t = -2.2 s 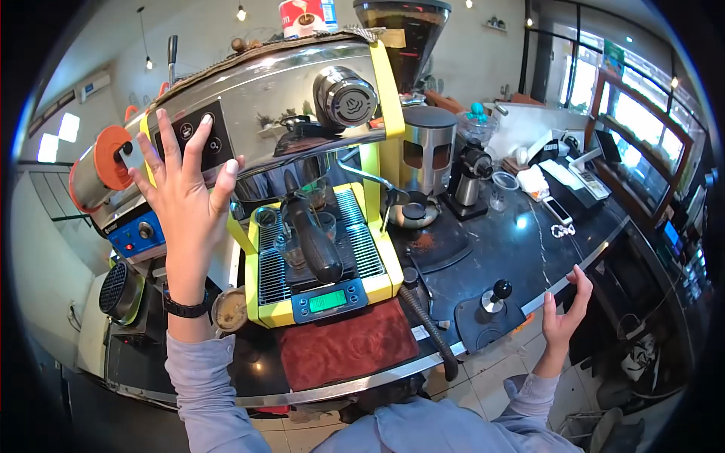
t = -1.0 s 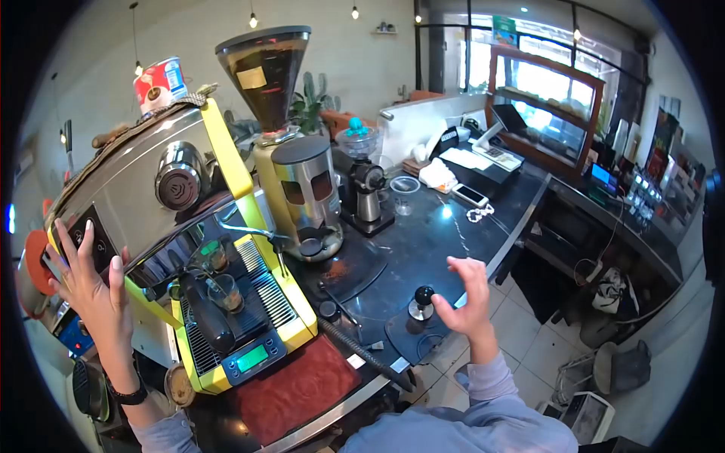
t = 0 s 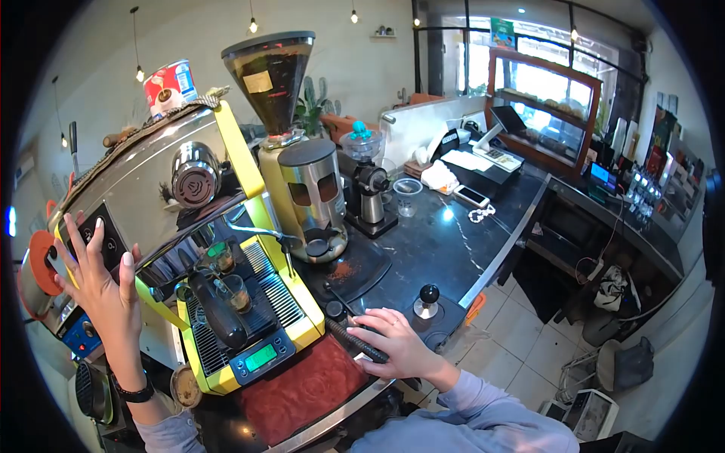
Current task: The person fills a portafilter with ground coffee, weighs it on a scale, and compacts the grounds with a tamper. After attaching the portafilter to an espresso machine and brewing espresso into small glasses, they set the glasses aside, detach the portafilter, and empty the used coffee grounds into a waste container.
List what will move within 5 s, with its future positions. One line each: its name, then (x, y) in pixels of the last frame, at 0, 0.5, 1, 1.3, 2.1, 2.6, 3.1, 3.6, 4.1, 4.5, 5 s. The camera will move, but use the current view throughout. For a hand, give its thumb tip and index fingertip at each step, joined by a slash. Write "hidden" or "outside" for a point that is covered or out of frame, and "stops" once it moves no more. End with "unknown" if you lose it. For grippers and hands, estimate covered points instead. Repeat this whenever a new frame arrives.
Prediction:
right hand: (362, 361)/(352, 331) (361, 362)/(347, 333) (364, 359)/(353, 329) (363, 358)/(352, 329) (351, 363)/(338, 333) (344, 365)/(330, 337) (318, 376)/(307, 364) (290, 390)/(277, 384) (282, 389)/(268, 384) (276, 393)/(260, 386) (271, 394)/(254, 386)

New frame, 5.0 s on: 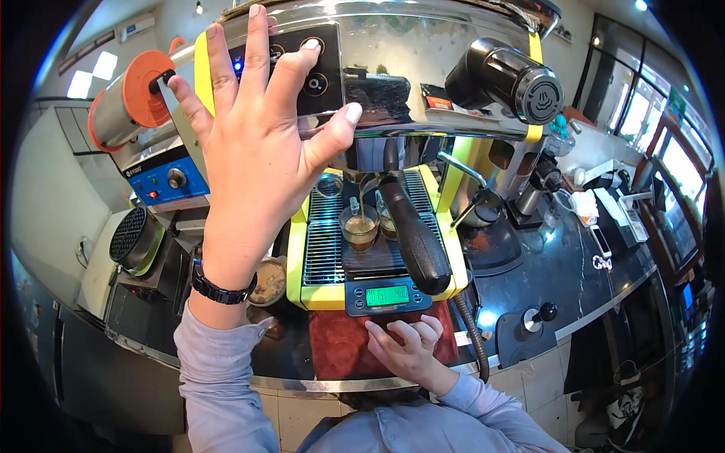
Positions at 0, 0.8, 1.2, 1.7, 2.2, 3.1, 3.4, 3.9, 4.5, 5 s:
small espresso glass: (360, 228) (360, 228) (360, 228) (360, 228) (360, 228) (360, 230) (360, 224) (357, 221) (355, 211) (343, 220)
small espresso glass: (387, 223) (387, 223) (387, 223) (387, 223) (387, 223) (398, 231) (394, 224) (394, 210) (412, 199) (423, 196)
right hand: (375, 338)/(369, 326) (382, 343)/(377, 333) (375, 334)/(369, 323) (370, 321)/(359, 314) (371, 316)/(359, 309) (396, 238)/(411, 198) (388, 239)/(398, 199) (391, 224)/(398, 190) (399, 210)/(404, 177) (406, 216)/(409, 184)

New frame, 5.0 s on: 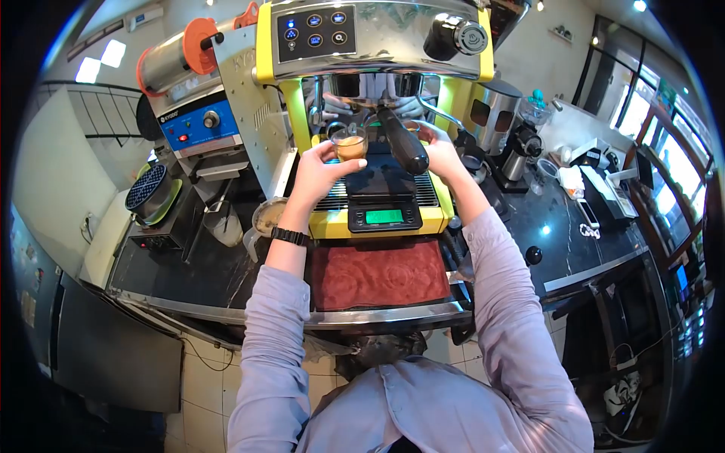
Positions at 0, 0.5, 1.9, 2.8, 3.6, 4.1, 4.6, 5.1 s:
portafilter with black handle: (397, 131) (397, 131) (397, 131) (397, 131) (397, 131) (398, 130) (329, 123) (361, 172)
black digital scale: (382, 195) (382, 195) (414, 217) (556, 239) (537, 228) stops
small espresso glass: (349, 145) (326, 243) (346, 277) stops
small espresso glass: (412, 136) (447, 212) (396, 274) stops
left hand: (363, 164)/(352, 147) (338, 266)/(319, 235) (300, 306)/(282, 286) (355, 361)/(348, 353) (327, 363)/(326, 359) (224, 332)/(238, 330) (174, 342)/(187, 343) (181, 341)/(193, 340)
right hand: (399, 148)/(401, 127) (440, 232)/(448, 191) (462, 240)/(449, 244) (578, 251)/(572, 255) (567, 236)/(569, 234) (389, 120)/(379, 141) (322, 104)/(329, 114) (338, 177)/(340, 184)

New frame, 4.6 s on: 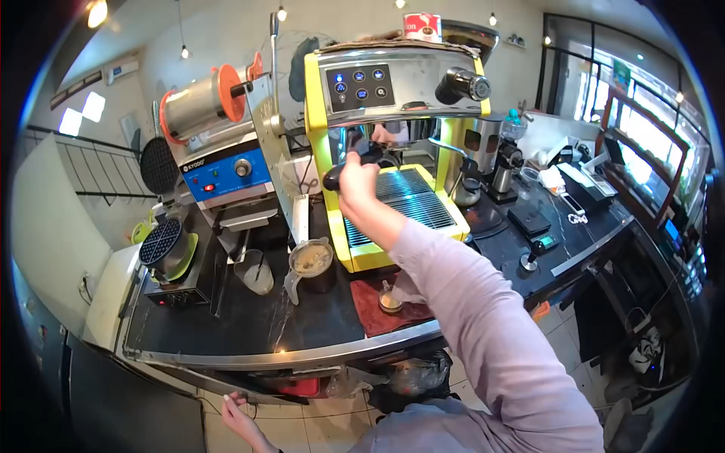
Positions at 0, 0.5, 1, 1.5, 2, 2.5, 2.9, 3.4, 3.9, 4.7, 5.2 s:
portafilter with black handle: (356, 165) (392, 205) (398, 228) (472, 332) (416, 356) (395, 356) (405, 367) (406, 389) (395, 386) (417, 390) (408, 386)
wooden-handled brush: hidden hidden hidden hidden hidden hidden hidden (428, 28) (381, 31) (478, 357) (441, 365)
left hand: (223, 396)/(235, 394) (227, 395)/(238, 392) (247, 385)/(259, 385) (317, 432)/(326, 429) outside outside (389, 412)/(393, 412) (407, 398)/(411, 409) (391, 403)/(391, 410) (418, 406)/(413, 417) (416, 395)/(406, 406)
right hand: (351, 149)/(356, 158) (376, 212)/(378, 217) (394, 241)/(392, 243) (493, 353)/(475, 350) (416, 364)/(416, 363) (389, 351)/(392, 343) (405, 380)/(398, 381) (505, 297)/(485, 285) (385, 26)/(390, 21) (490, 350)/(491, 349) (447, 366)/(442, 365)

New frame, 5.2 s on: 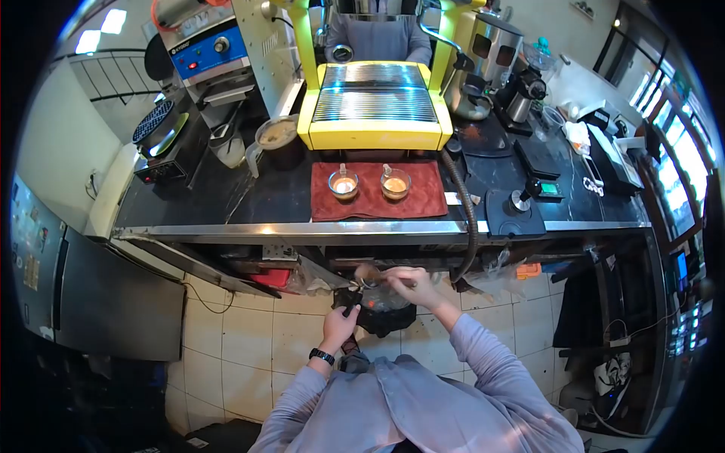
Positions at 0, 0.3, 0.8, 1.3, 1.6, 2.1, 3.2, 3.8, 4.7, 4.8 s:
portafilter with black handle: (356, 294) (355, 283) (352, 279) (350, 276) (353, 272) (357, 268) (357, 274) (355, 272) (335, 267) (334, 266)
left hand: (358, 306)/(348, 315) (354, 297)/(345, 309) (347, 295)/(339, 303) (346, 294)/(338, 295) (348, 289)/(339, 286) (351, 284)/(344, 283) (351, 288)/(346, 294) (347, 283)/(344, 291) (334, 279)/(327, 268) (334, 277)/(329, 263)
right hand: (392, 282)/(387, 279) (389, 275)/(385, 273) (386, 268)/(382, 263) (387, 267)/(381, 269) (390, 267)/(385, 267) (396, 262)/(388, 262) (386, 276)/(384, 271) (395, 270)/(391, 266) (387, 289)/(389, 289) (388, 273)/(387, 268)

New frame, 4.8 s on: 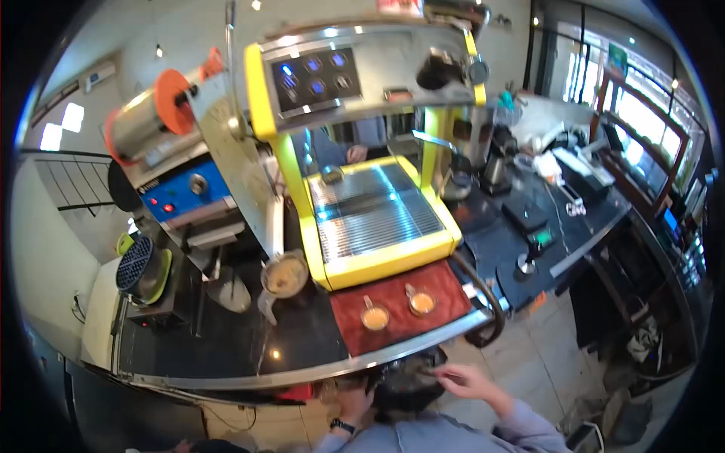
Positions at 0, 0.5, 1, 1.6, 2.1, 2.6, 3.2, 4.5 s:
portafilter with black handle: (373, 379) (368, 392) (396, 417) (491, 226) (477, 223) stops
wooden-handled brush: (436, 373) outside hidden hidden hidden hidden hidden hidden
left hand: (375, 388)/(366, 377) (372, 403)/(360, 400) (394, 437)/(395, 441) (498, 241)/(500, 248) (493, 238)/(475, 238) (523, 260)/(509, 240) (514, 305)/(514, 294) outside
right hand: (441, 381)/(438, 376) outside (611, 152)/(612, 122) (562, 221)/(558, 217) (557, 238)/(555, 233) (555, 238)/(553, 232) (553, 237)/(552, 229) (557, 241)/(559, 229)

